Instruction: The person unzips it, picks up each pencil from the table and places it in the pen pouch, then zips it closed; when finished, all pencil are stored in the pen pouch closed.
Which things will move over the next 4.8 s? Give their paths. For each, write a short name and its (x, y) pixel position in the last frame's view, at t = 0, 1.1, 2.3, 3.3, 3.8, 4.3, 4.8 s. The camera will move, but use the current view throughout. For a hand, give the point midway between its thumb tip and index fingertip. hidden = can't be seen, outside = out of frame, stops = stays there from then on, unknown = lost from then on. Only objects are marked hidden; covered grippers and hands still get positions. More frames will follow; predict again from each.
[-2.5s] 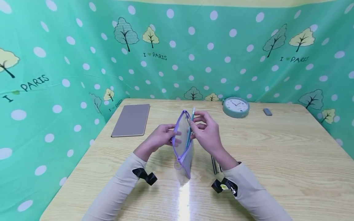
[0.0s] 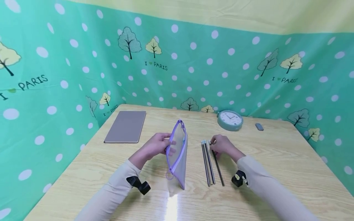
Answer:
black striped pencil: (217, 166) (191, 138) (188, 142) hidden hidden hidden hidden
black and silver striped pencil: (211, 163) (211, 163) (211, 163) (211, 163) (215, 162) (220, 163) (213, 133)
right hand: (210, 147) (201, 118) (186, 132) (205, 138) (209, 148) (208, 149) (211, 119)

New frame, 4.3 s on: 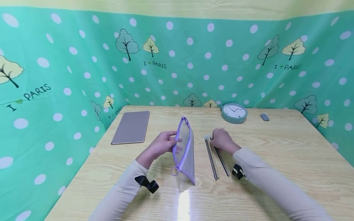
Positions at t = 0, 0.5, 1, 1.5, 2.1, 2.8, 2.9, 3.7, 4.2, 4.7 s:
black and silver striped pencil: (221, 158) (207, 128) (200, 122) (193, 134) (195, 135) hidden hidden hidden hidden hidden
yellow pencil: (212, 157) (212, 157) (212, 157) (212, 157) (212, 157) (212, 157) (212, 157) (213, 155) (204, 124) (200, 119)
right hand: (212, 144) (212, 114) (210, 112) (198, 121) (191, 129) (199, 125) (202, 124) (209, 143) (210, 107) (215, 105)

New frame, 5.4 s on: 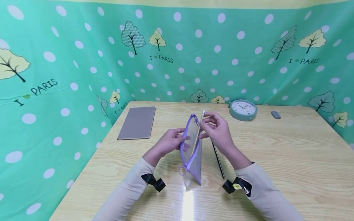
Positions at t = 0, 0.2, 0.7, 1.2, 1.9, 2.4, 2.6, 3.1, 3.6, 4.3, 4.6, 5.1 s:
dark blue striped pencil: (218, 158) (218, 158) (218, 158) (218, 158) (214, 156) (218, 154) (214, 143) (209, 126) (198, 133) (196, 134) (197, 134) hidden
right hand: (201, 119) (197, 122) (197, 127) (198, 125) (209, 140) (212, 137) (213, 125) (223, 108) (210, 113) (197, 124) (198, 124) (181, 153)

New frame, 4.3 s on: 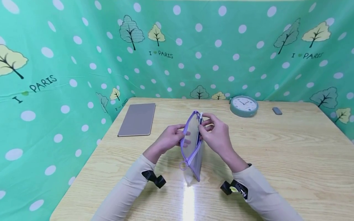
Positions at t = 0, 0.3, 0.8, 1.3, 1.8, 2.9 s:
translucent pen pouch with purple zipper: (192, 146) (193, 146) (192, 145) (195, 138) (204, 128) (202, 130)
left hand: (185, 130) (185, 130) (184, 130) (186, 131) (191, 134) (185, 126)
right hand: (198, 121) (199, 121) (182, 151) (179, 159) (191, 133) (212, 125)

